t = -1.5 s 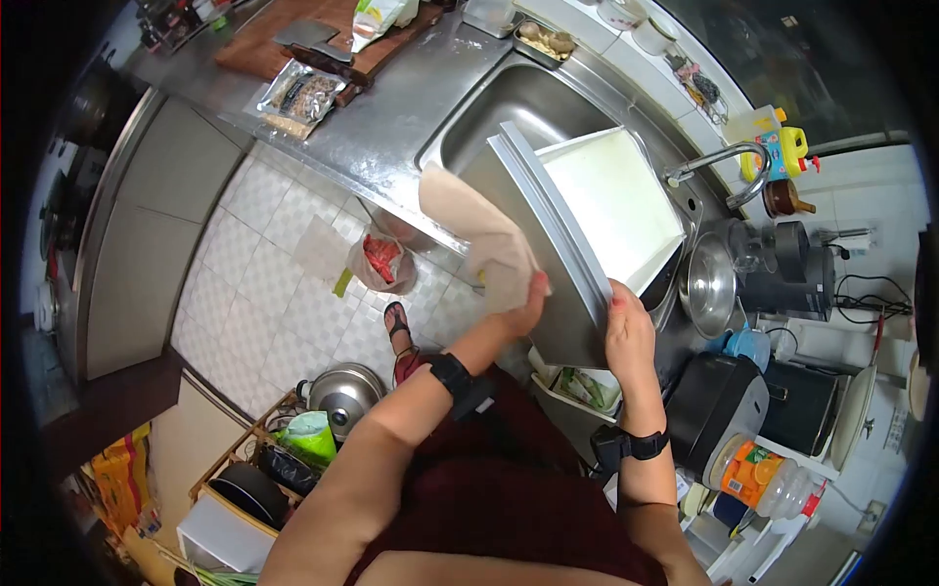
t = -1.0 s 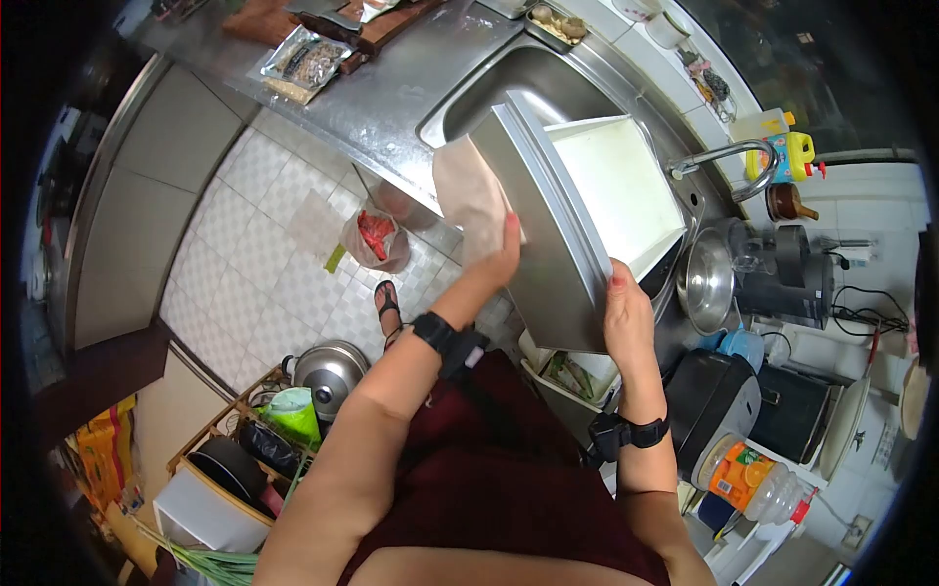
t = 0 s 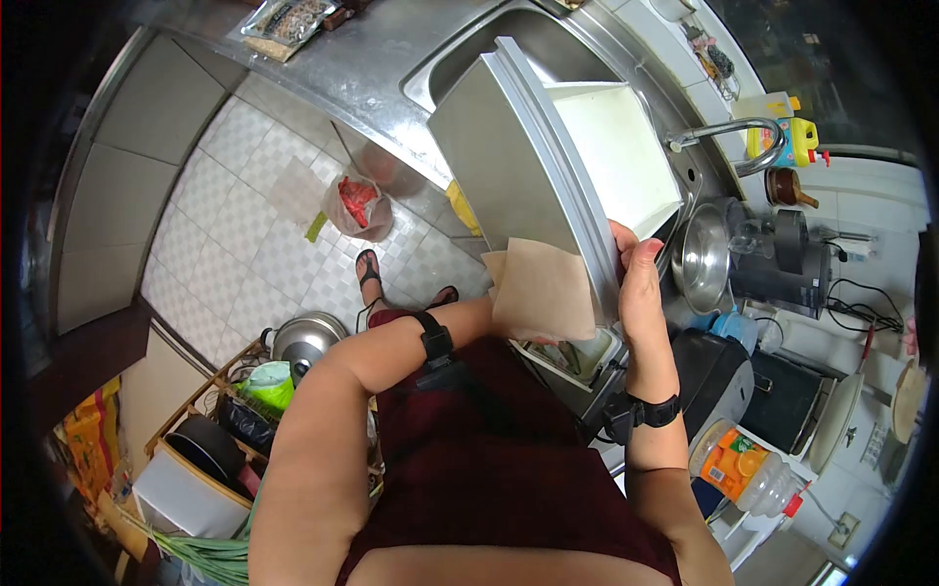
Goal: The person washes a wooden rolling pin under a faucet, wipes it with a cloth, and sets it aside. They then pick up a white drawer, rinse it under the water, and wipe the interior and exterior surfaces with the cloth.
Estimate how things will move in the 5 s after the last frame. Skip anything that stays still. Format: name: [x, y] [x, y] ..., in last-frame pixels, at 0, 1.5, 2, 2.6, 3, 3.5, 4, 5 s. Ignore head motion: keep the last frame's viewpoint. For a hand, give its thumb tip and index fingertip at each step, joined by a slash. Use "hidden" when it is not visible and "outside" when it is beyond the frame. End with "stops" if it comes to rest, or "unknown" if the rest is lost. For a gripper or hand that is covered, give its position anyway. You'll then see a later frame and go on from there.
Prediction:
white drawer with grey front: [566, 179] [593, 156] stops
beige cloth: [540, 290] [544, 258] [534, 216] [430, 48] [463, 17] [602, 50] [652, 184] [420, 84]
left hand: [557, 335]/[580, 309] [554, 340]/[580, 308] [541, 273]/[562, 257] [475, 82]/[478, 55] outside outside/[634, 5] [612, 33]/[616, 38] [411, 79]/[394, 57]
right hand: [658, 237]/[596, 227] [704, 249]/[629, 218] [717, 271]/[648, 233] [725, 281]/[655, 236] [730, 248]/[672, 210] [617, 95]/[627, 88] [674, 184]/[698, 163] [577, 113]/[584, 84]

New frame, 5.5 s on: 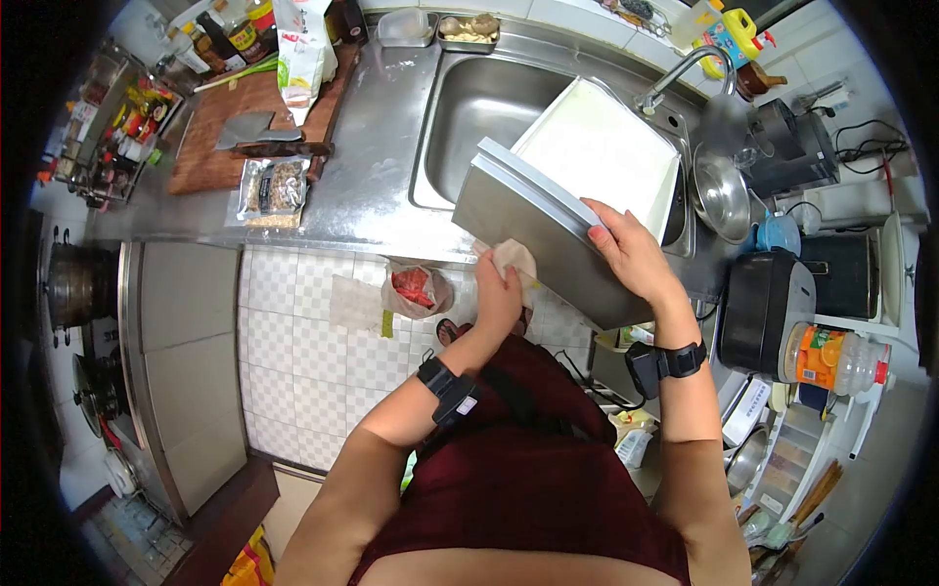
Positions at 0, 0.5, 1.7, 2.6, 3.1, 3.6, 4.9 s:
beige cloth: [514, 264] [529, 272] [541, 197] [629, 158] [607, 161] [613, 152] [611, 145]
left hand: [511, 269]/[491, 249] [525, 269]/[518, 266] [526, 171]/[539, 158] [631, 148]/[608, 128] [601, 177]/[596, 133] [603, 134]/[591, 135] [593, 167]/[593, 135]
right hand: [590, 230]/[589, 203] [594, 229]/[590, 206] [653, 220]/[632, 188] [655, 167]/[657, 161] [612, 171]/[613, 145] [629, 160]/[629, 137] [626, 190]/[619, 142]

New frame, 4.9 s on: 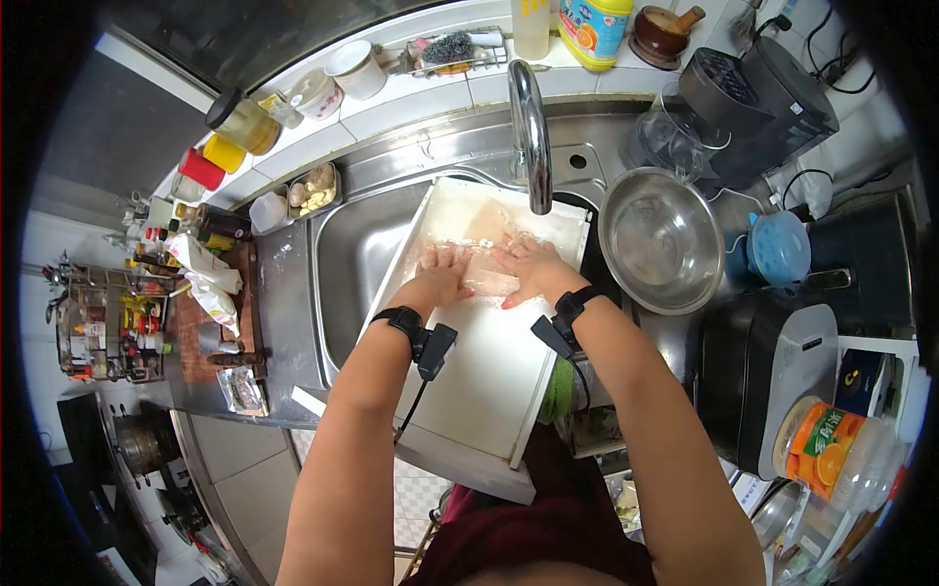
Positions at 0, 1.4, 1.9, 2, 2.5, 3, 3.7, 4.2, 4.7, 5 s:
beige cloth: [486, 256] [472, 257] [492, 247] [486, 245] [469, 260] [474, 254] [481, 270] [482, 269] [480, 283] [486, 257]
left hand: [469, 296]/[466, 250] [461, 224]/[474, 242] [469, 284]/[464, 247] [474, 277]/[466, 245] [437, 218]/[477, 231] [456, 221]/[441, 224] [485, 322]/[466, 250] [481, 289]/[444, 264] [460, 243]/[473, 259] [465, 226]/[498, 245]
right hand: [515, 308]/[496, 245] [470, 238]/[479, 241] [502, 294]/[495, 247] [509, 287]/[497, 237] [451, 271]/[459, 251] [486, 250]/[490, 232] [498, 289]/[495, 235] [518, 298]/[514, 258] [486, 300]/[470, 277] [496, 232]/[501, 223]

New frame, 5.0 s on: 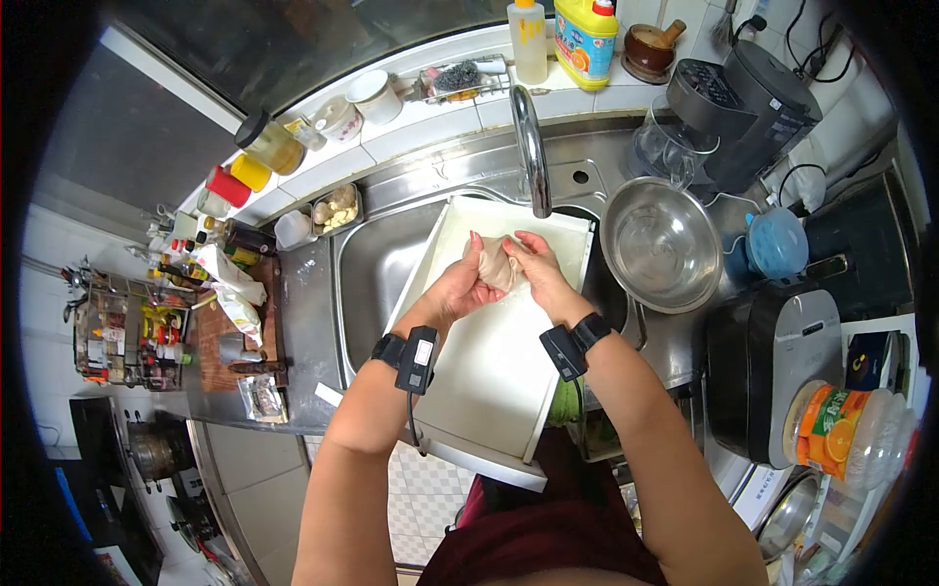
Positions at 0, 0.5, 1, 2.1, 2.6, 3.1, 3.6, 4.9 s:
beige cloth: [497, 264] [496, 281] [505, 273] [499, 300] [465, 334] [357, 353] [306, 405] [294, 389]
left hand: [478, 235]/[508, 252] [523, 301]/[515, 304] [515, 265]/[514, 284] [515, 344]/[486, 328] [431, 364]/[434, 332] [291, 362]/[309, 352] [247, 393]/[276, 367] [308, 392]/[288, 369]
right hand: [506, 241]/[511, 235] [481, 246]/[477, 260] [520, 228]/[493, 232] [500, 265]/[493, 275] [481, 360]/[484, 290] [381, 361]/[384, 353] [262, 379]/[258, 364] [280, 423]/[284, 423]

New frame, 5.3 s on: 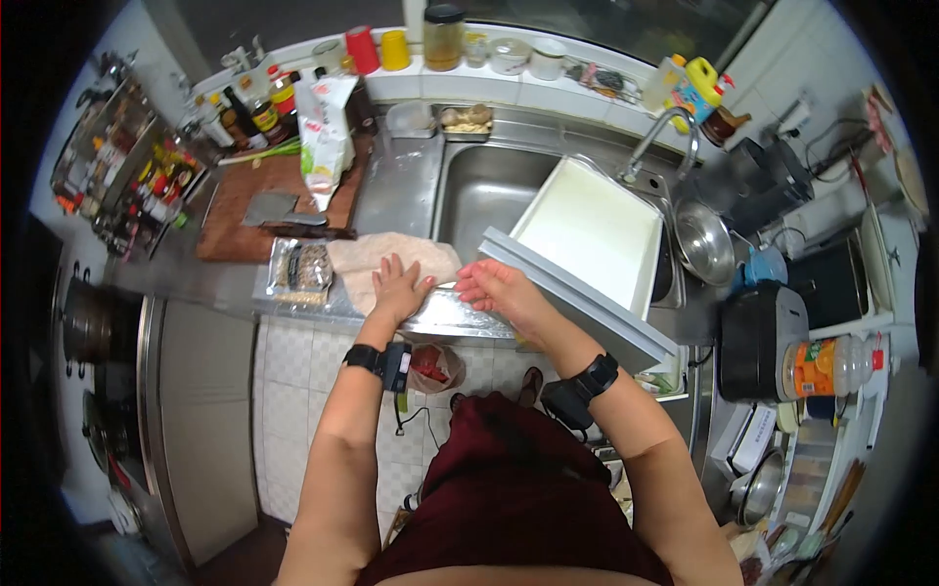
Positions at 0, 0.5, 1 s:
white drawer with grey front: [584, 256] [580, 259] [559, 265]
left hand: [431, 279]/[415, 260] [456, 232]/[480, 235] [595, 252]/[592, 245]
right hand: [474, 268]/[460, 277] [710, 267]/[692, 263] [650, 282]/[654, 289]

